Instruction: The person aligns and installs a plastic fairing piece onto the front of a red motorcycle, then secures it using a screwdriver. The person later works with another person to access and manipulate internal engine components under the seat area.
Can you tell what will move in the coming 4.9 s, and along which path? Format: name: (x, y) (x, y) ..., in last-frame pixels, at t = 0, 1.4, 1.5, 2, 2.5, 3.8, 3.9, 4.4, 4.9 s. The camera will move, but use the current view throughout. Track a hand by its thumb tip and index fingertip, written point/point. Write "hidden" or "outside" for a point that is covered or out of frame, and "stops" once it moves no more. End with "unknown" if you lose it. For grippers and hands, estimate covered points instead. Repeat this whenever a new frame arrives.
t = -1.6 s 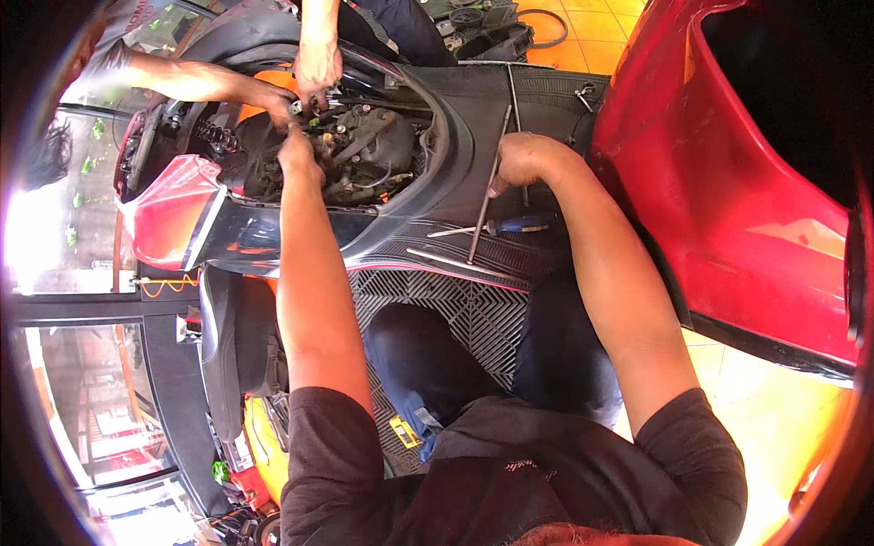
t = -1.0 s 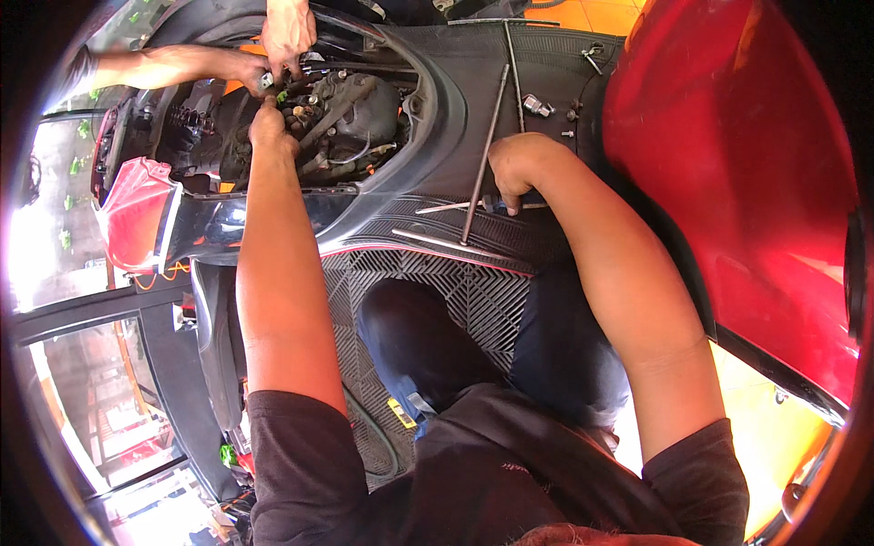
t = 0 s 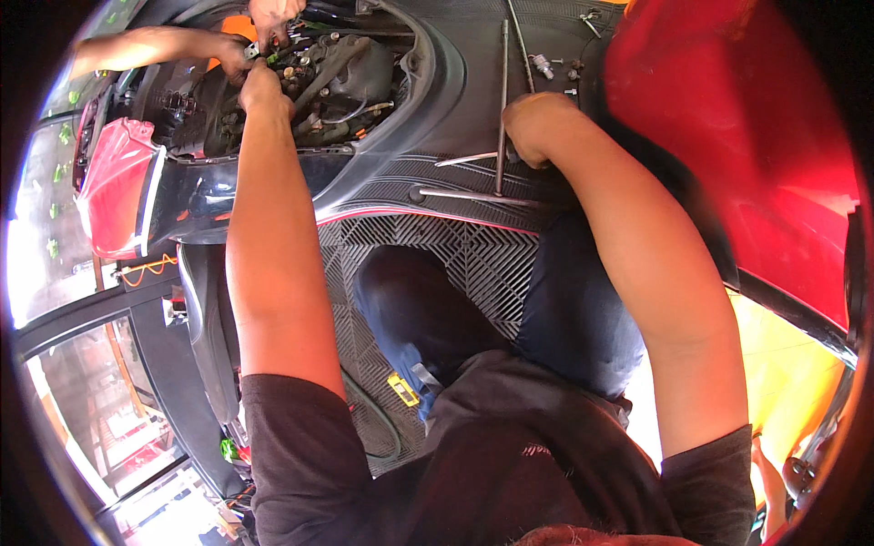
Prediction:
blue-handled screwdriver: (508, 153) (300, 47) (302, 47) (306, 42) (315, 36) (337, 22) (336, 30) (319, 58) (342, 66)
right hand: (538, 155)/(530, 142) (355, 23)/(376, 2) (357, 20)/(378, 1) (353, 14)/(365, 4) (355, 14)/outside (354, 22)/(372, 13) (350, 29)/(368, 18) (341, 66)/(352, 56) (325, 63)/(339, 73)

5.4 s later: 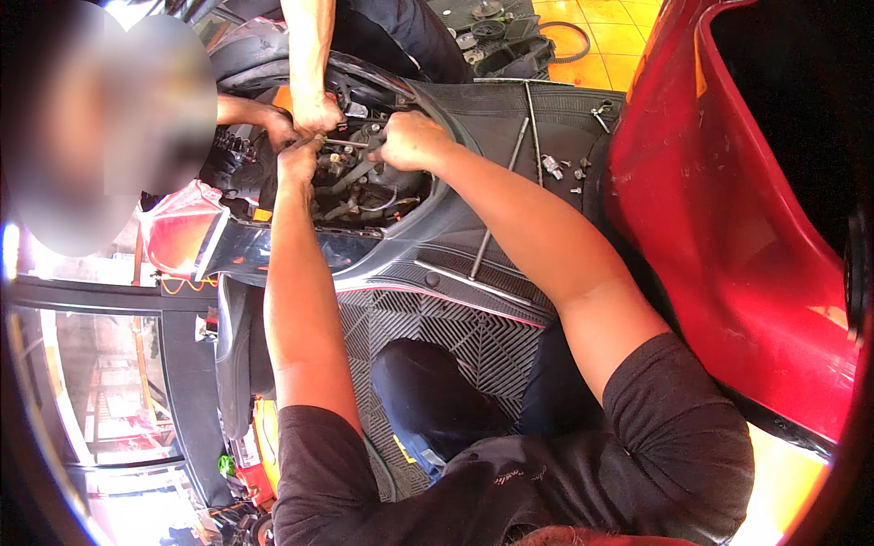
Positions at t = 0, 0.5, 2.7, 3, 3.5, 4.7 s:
blue-handled screwdriver: (371, 146) (383, 133) (385, 129) (387, 133) stops
left hand: (323, 134)/(320, 133) (310, 147)/(320, 139) (329, 128)/(314, 128) (335, 128)/(318, 124) (326, 128)/(308, 127) (333, 139)/(319, 127)
right hand: (385, 155)/(394, 143) (384, 145)/(403, 130) stops

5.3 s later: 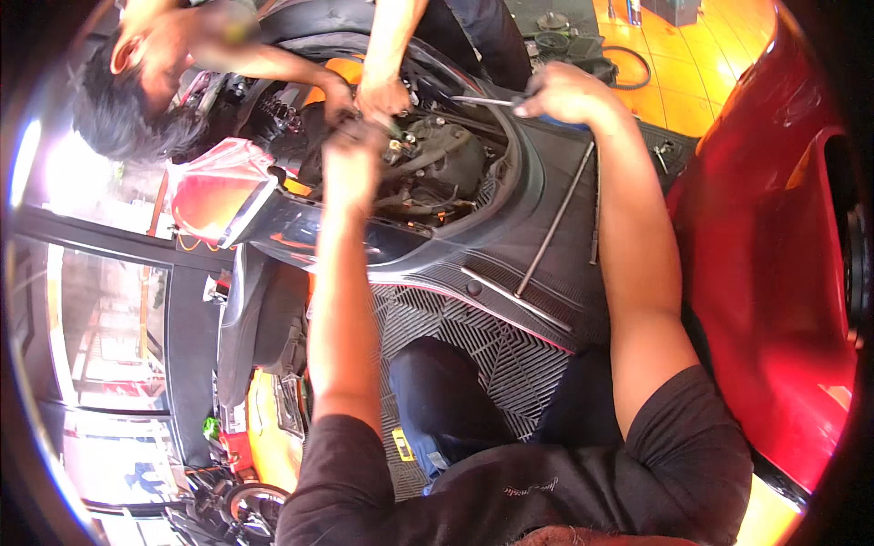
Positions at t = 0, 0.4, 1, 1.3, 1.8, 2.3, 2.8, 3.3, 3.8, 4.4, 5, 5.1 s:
blue-handled screwdriver: (516, 104) (587, 164) (595, 183) (594, 180) stops
left hand: (386, 126)/(386, 142) (554, 248)/(544, 240) (539, 197)/(529, 187) (349, 128)/(355, 138) (377, 123)/(370, 135) (370, 121)/(374, 130) (367, 119)/(374, 131) (366, 110)/(366, 139) (363, 114)/(367, 138) (360, 122)/(376, 131) (357, 111)/(367, 134) (356, 112)/(366, 130)
right hand: (511, 120)/(528, 112) (574, 171)/(585, 153) (582, 150)/(600, 147) (470, 128)/(487, 121) (383, 134)/(389, 133) (375, 128)/(395, 127) (375, 131)/(387, 130) (376, 131)/(390, 132) (384, 137)/(380, 127) (382, 138)/(371, 131) (375, 143)/(372, 131) (374, 140)/(371, 128)

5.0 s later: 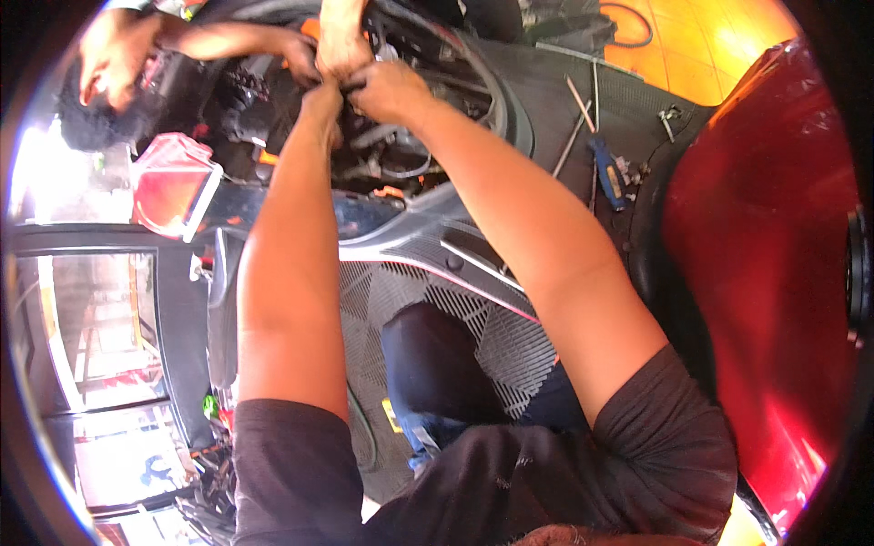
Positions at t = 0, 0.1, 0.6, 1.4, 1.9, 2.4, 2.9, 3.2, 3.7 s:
left hand: (316, 78)/(331, 100) (315, 79)/(329, 96) (320, 83)/(331, 92) (99, 242)/(107, 214) (142, 132)/(146, 126) (137, 143)/(137, 125) (135, 141)/(139, 127) (135, 149)/(132, 123) (124, 172)/(123, 140)
right hand: (336, 112)/(333, 98) (335, 108)/(332, 94) (340, 106)/(350, 99) (364, 79)/(361, 80) (362, 84)/(369, 81) (363, 85)/(372, 81) (374, 76)/(376, 75) (373, 77)/(375, 76) (363, 83)/(364, 85)

